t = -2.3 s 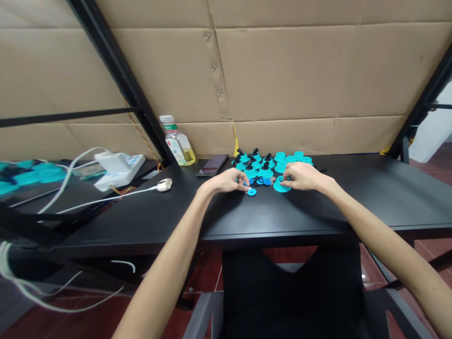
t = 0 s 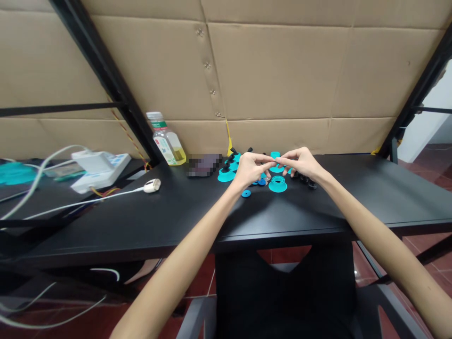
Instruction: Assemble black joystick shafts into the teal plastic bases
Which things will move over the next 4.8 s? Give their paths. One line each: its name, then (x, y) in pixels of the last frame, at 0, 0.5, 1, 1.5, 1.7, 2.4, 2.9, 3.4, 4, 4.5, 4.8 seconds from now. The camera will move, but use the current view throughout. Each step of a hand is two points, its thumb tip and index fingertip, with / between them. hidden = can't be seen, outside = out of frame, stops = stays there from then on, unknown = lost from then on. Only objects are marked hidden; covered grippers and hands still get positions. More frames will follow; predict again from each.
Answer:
small blue disc: (246, 193) (246, 193) (246, 193) (246, 194) (247, 193) (246, 183) (253, 179) (260, 174) (262, 173) hidden hidden
small metal washer: (276, 162) (277, 166) (276, 176) (275, 179) (276, 179) hidden hidden hidden hidden hidden hidden
left hand: (277, 164)/(278, 163) (275, 167)/(279, 165) (261, 168)/(261, 169) (246, 197)/(249, 190) (247, 198)/(250, 192) (251, 188)/(245, 187) (258, 171)/(258, 181) (263, 172)/(262, 184) (268, 179)/(266, 172) (249, 182)/(248, 178) (241, 186)/(242, 183)
right hand: (276, 160)/(277, 165) (276, 171)/(274, 168) (276, 180)/(277, 180) (275, 183)/(276, 181) (276, 183)/(276, 181) (279, 177)/(280, 180) (273, 174)/(271, 177) (265, 173)/(263, 174) (263, 173)/(264, 176) (283, 170)/(282, 173) (280, 176)/(280, 178)

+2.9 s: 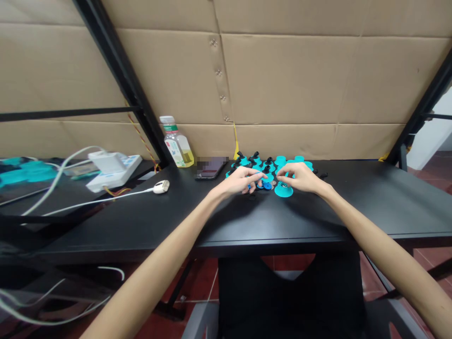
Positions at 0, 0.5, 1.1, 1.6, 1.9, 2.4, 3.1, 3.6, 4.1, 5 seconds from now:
small blue disc: (260, 183) (267, 178) (269, 177) hidden hidden hidden hidden hidden hidden hidden
small blue disc: (244, 189) (244, 189) (244, 189) (244, 189) (244, 189) (245, 189) (254, 178) (281, 181) (281, 181) hidden
left hand: (266, 175)/(265, 185) (270, 176)/(269, 188) (275, 183)/(273, 176) (255, 186)/(255, 182) (248, 189)/(248, 186) (245, 193)/(246, 188) (257, 181)/(252, 184) (281, 177)/(279, 180) (280, 177)/(278, 181) (260, 176)/(258, 178)
right hand: (280, 178)/(278, 181) (272, 177)/(270, 178) (270, 177)/(271, 180) (290, 174)/(289, 178) (286, 180)/(287, 183) (286, 183)/(286, 184) (286, 179)/(285, 181) (287, 185)/(282, 183) (285, 181)/(283, 181) (285, 171)/(285, 178)

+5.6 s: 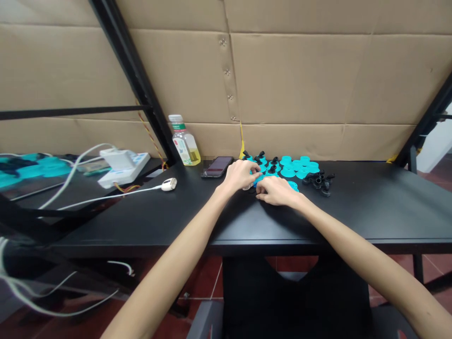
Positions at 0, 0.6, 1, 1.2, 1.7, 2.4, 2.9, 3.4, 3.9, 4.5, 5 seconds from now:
thin black rubber ring: (261, 199) (261, 199) (261, 199) (259, 203) (264, 189) (293, 182) (297, 181) hidden hidden hidden hidden
left hand: (259, 174)/(260, 172) (261, 172)/(258, 174) (262, 172)/(259, 174) (261, 171)/(259, 174) (261, 172)/(258, 174) (280, 182)/(277, 184) (291, 191)/(287, 179) (291, 193)/(290, 182) (292, 195)/(291, 188) stops
right hand: (259, 197)/(260, 198) (269, 197)/(263, 201) (267, 195)/(260, 198) (259, 201)/(260, 200) (265, 189)/(264, 189) (289, 180)/(289, 184) (291, 181)/(290, 185) (290, 183)/(291, 187) (294, 183)/(290, 185) stops

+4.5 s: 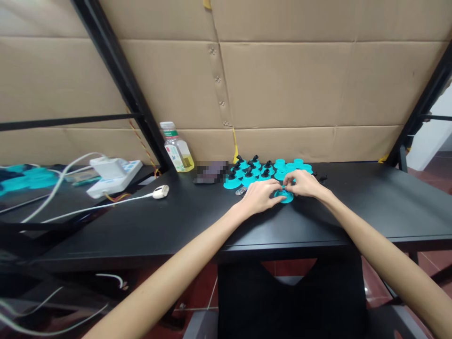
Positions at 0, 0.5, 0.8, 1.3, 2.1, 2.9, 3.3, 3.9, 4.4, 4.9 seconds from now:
black joystick shaft: hidden hidden hidden hidden (306, 181) (285, 187) stops
right hand: (290, 187)/(285, 188) (289, 188)/(285, 188) (288, 187)/(286, 189) (295, 174)/(295, 177) (298, 177)/(301, 176) (286, 187)/(282, 189) (285, 189)/(282, 190) (283, 188)/(285, 190) (281, 187)/(287, 189) (285, 189)/(281, 186)

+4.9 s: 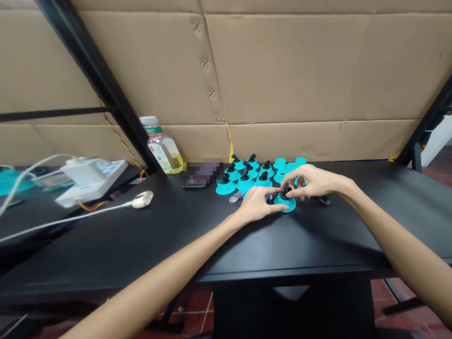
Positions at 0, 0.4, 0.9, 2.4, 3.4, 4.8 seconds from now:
right hand: (287, 195)/(283, 191) (282, 192)/(280, 193) (282, 187)/(279, 189) (284, 189)/(286, 194) (278, 185)/(290, 193) (281, 180)/(301, 193)

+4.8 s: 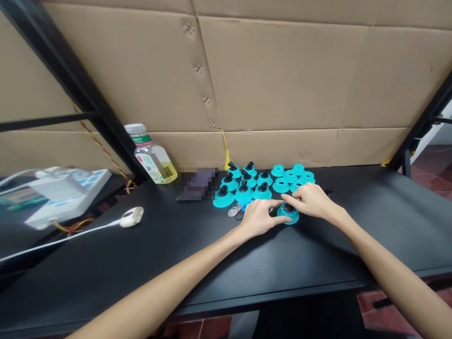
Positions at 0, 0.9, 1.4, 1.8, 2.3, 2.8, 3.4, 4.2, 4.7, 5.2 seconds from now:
left hand: (292, 218)/(286, 203) (292, 218)/(287, 205) (293, 219)/(288, 203) (292, 216)/(286, 209) (293, 218)/(287, 205) (294, 219)/(289, 203) (292, 215)/(287, 205) (292, 220)/(287, 190) (289, 219)/(287, 197) (285, 220)/(288, 197)
right hand: (284, 195)/(304, 208) (282, 202)/(308, 209) (289, 211)/(284, 209) (282, 202)/(292, 206) (283, 189)/(300, 205) (292, 198)/(303, 204) (284, 199)/(304, 210) (282, 201)/(295, 209) stops

